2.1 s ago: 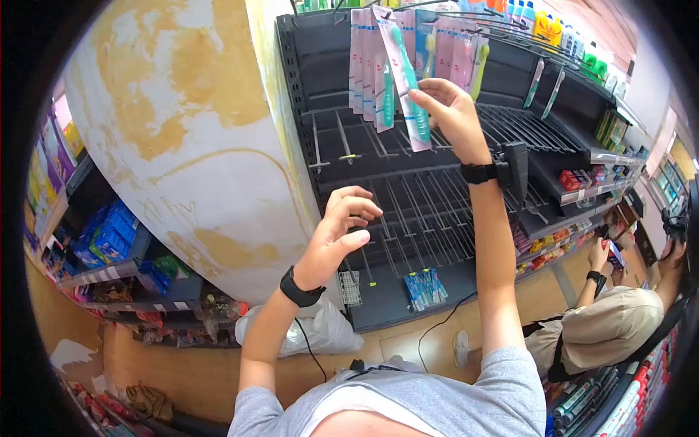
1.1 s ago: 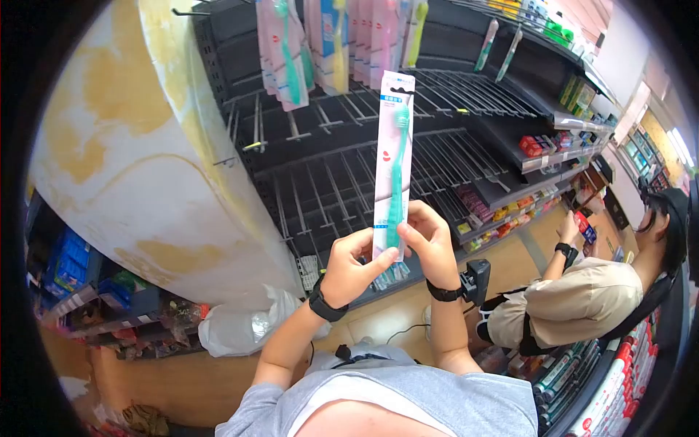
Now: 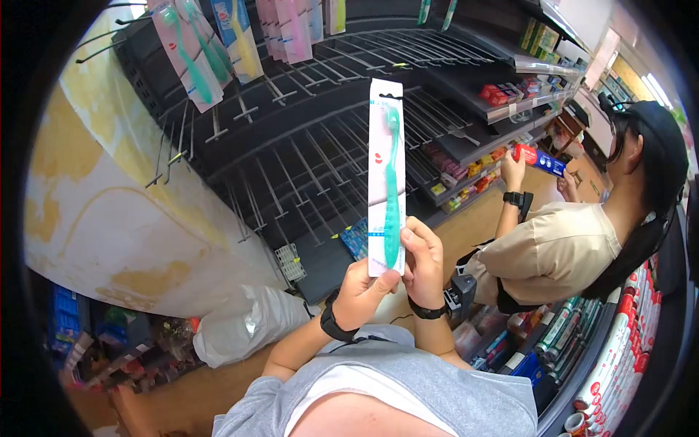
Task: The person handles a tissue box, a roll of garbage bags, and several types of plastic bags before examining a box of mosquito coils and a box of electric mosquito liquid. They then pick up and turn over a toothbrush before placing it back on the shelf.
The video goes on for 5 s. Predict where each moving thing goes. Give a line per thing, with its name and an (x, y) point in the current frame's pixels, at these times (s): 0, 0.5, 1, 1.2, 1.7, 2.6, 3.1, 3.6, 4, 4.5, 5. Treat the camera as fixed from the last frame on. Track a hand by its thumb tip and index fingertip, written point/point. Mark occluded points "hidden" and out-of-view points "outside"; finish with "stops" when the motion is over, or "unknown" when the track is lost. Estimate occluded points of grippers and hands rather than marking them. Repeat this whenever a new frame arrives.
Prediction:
green toothbrush in pink blister pack: (387, 177) (358, 189) (346, 181) (344, 176) (346, 179) (313, 161) (301, 186) (294, 187) (290, 191) (288, 197) (291, 197)
left hand: (393, 272)/(404, 275) (361, 286)/(390, 255) (362, 284)/(385, 260) (372, 281)/(393, 273) (373, 283)/(393, 279) (328, 266)/(322, 245) (309, 236)/(304, 219) (297, 240)/(300, 224) (293, 242)/(295, 228) (285, 239)/(291, 226) (281, 234)/(293, 223)
right hand: (408, 229)/(395, 241) (393, 232)/(378, 243) (391, 231)/(376, 242) (399, 236)/(371, 241) (403, 237)/(354, 230) (339, 254)/(348, 218) (330, 258)/(337, 224) (326, 261)/(329, 231) (318, 270)/(325, 235) (306, 288)/(319, 236) (305, 285)/(319, 232)

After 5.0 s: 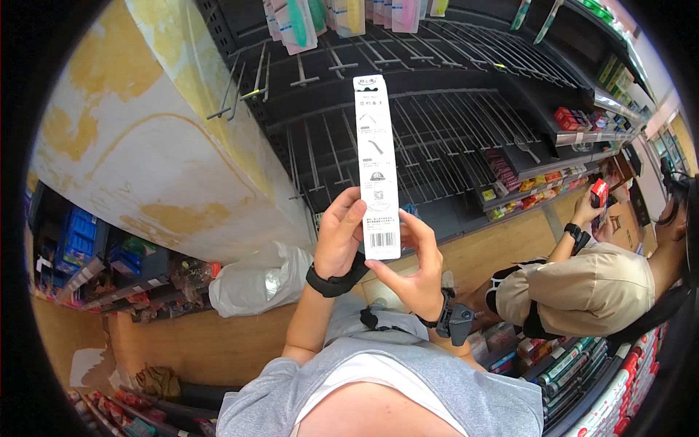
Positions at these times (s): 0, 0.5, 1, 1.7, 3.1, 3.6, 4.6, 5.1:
green toothbrush in pink blister pack: (377, 166) (378, 166) (378, 160) (369, 141) outside (301, 29) stops
left hand: (360, 202)/(372, 193) (361, 198)/(377, 190) (376, 202)/(378, 189) (369, 200)/(357, 190) (287, 174)/(286, 163) (325, 179)/(331, 170) (341, 324)/(342, 326) (337, 360)/(334, 363)
right hand: (371, 262)/(403, 211) (372, 260)/(404, 209) (377, 260)/(400, 210) (388, 224)/(381, 210) (312, 37)/(302, 47) (355, 153)/(369, 131) (443, 292)/(447, 285) (431, 291)/(433, 294)

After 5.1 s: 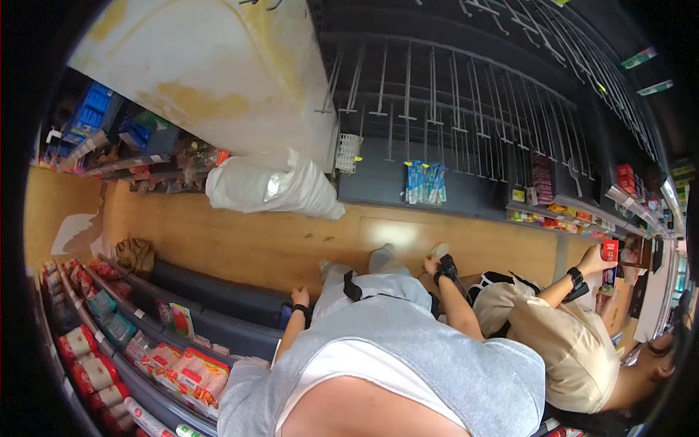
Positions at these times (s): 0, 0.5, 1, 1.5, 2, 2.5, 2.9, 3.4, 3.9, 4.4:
left hand: (305, 285)/(301, 287) (295, 270)/(292, 271) (314, 248)/(310, 247) (329, 234)/(324, 234) (317, 243)/(314, 244) (341, 191)/(337, 193) (334, 195)/(331, 195) (329, 215)/(326, 212) (341, 247)/(341, 242) (369, 345)/(372, 343)
right hand: (421, 258)/(422, 261) (403, 266)/(405, 265) (427, 274)/(426, 276) (452, 266)/(450, 269) (445, 262)/(442, 266) (426, 267)/(424, 269) (403, 280)/(401, 282) (378, 311)/(382, 313) (332, 369)/(340, 378) (304, 419)/(305, 435)

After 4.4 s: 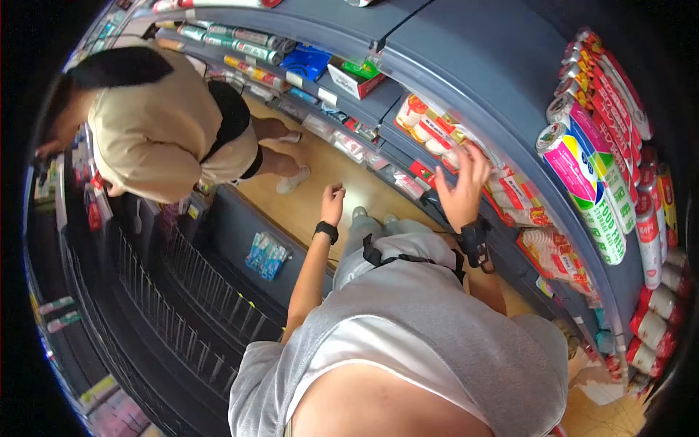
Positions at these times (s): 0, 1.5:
red and yellow pack of plastic bags: (439, 131) (422, 133)
left hand: (342, 189)/(341, 187) (348, 175)/(346, 164)

